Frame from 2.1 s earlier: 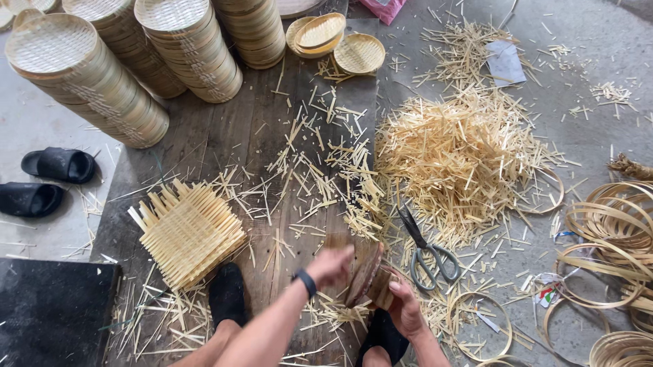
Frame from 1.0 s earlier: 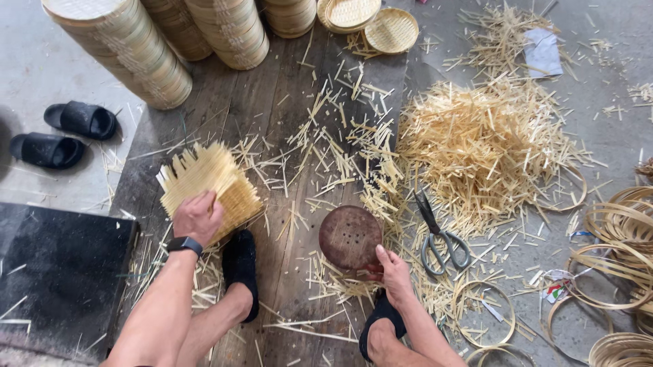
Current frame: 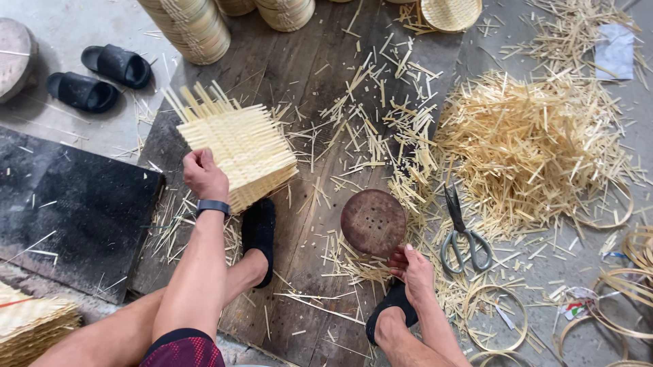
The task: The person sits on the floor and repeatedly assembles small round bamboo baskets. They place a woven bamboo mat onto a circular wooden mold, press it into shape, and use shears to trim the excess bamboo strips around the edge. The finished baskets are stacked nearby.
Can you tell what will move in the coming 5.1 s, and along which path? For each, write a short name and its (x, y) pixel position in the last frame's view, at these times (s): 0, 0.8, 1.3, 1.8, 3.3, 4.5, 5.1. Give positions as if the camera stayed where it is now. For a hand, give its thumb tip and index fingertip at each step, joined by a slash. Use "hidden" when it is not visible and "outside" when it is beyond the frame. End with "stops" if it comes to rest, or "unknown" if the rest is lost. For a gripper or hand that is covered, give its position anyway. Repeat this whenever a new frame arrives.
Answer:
square woven bamboo mat: (237, 143) (242, 149) (287, 107) (389, 224) (397, 224) (401, 232) (401, 232)
thin bamboo hoop: (495, 319) (495, 319) (495, 319) (495, 319) (495, 319) (501, 224) (427, 310)
left hand: (207, 151)/(204, 155) (212, 161)/(212, 165) (257, 139)/(239, 134) (354, 217)/(349, 210) (367, 258)/(364, 258) (508, 267)/(520, 260) (427, 213)/(454, 260)
right hand: (408, 247)/(398, 250) (408, 251)/(398, 253) (415, 246)/(406, 247) (412, 237)/(421, 224) (410, 237)/(417, 234) (524, 307)/(534, 291) (436, 277)/(436, 269)

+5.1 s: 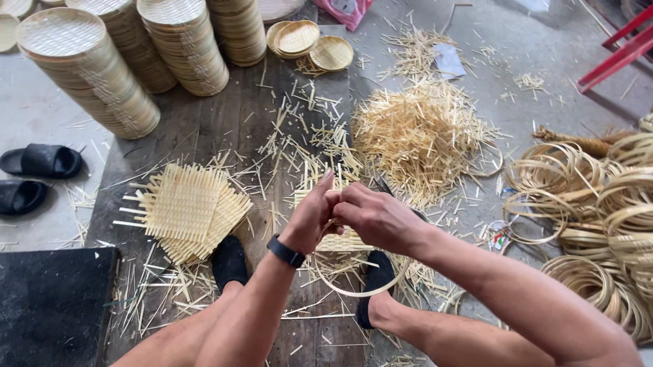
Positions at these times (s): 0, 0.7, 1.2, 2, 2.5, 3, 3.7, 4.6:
square woven bamboo mat: (337, 232) (337, 232) (337, 232) (337, 232) (337, 232) (337, 232) (337, 232) (327, 199)
thin bamboo hoop: (359, 255) (337, 206) (330, 211) (322, 213) (319, 216) (321, 215) (323, 214) (327, 215)
left hand: (325, 174)/(357, 202) (284, 170)/(295, 181) (289, 172)/(292, 186) (291, 204)/(289, 203) (292, 212)/(288, 211) (295, 211)/(290, 211) (295, 210)/(289, 211) (321, 181)/(320, 180)
right hand: (346, 215)/(343, 209) (360, 162)/(356, 167) (358, 168)/(360, 189) (347, 202)/(350, 201) (346, 207)/(349, 204) (348, 205)/(351, 204) (346, 207)/(350, 205) (322, 236)/(320, 245)

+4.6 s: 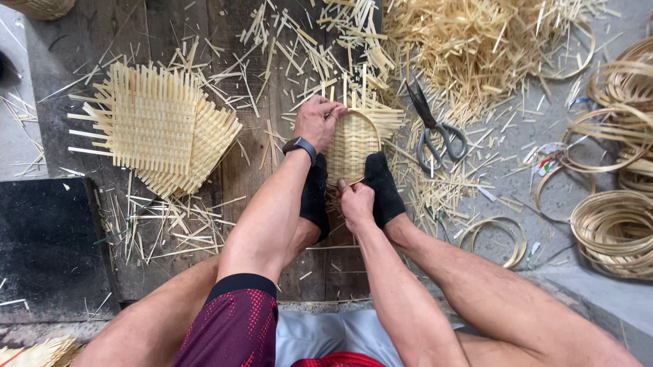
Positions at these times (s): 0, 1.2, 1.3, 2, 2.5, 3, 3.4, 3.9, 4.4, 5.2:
round wooden mold: hidden (346, 155) (347, 133) (338, 157) (350, 154) (346, 151) (351, 155) stops
square woven bamboo mat: (350, 141) (354, 123) (362, 108) (373, 158) (379, 153) (376, 155) (376, 177) (370, 187) (339, 128) (342, 127)
thin bamboo hoop: (347, 148) (350, 120) (343, 104) hidden hidden hidden hidden hidden hidden hidden
large metal shears: (434, 128) (434, 128) (434, 128) (425, 143) (423, 151) (397, 170) (395, 158) (394, 153) stops
left hand: (342, 110)/(341, 107) (348, 122)/(337, 106) (350, 130)/(341, 121) (350, 173)/(319, 137) (334, 175)/(350, 132) (360, 172)/(339, 132) (364, 178)/(354, 136) (353, 184)/(363, 142) (362, 178)/(346, 138) (354, 179)/(355, 138)
right hand: (340, 179)/(338, 189) (467, 99)/(472, 102) (492, 111)/(498, 113) (421, 169)/(444, 150) (413, 175)/(423, 172) (385, 184)/(399, 191) (403, 170)/(417, 161) (408, 158)/(421, 157) (407, 157)/(421, 155) (406, 157)/(420, 150)

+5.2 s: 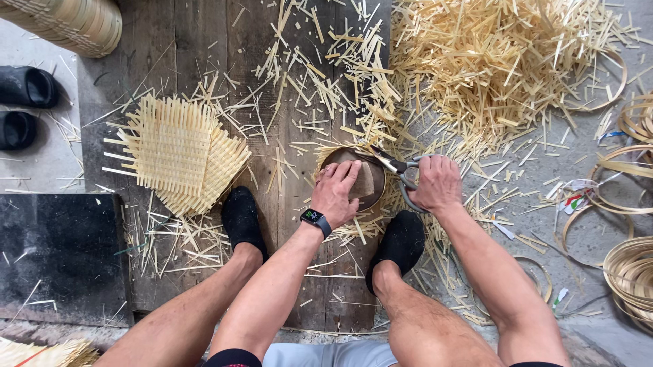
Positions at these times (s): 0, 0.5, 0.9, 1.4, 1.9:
left hand: (356, 200)/(358, 160) (365, 208)/(368, 171) (366, 202)/(350, 156) (347, 207)/(365, 162) (358, 198)/(339, 158)

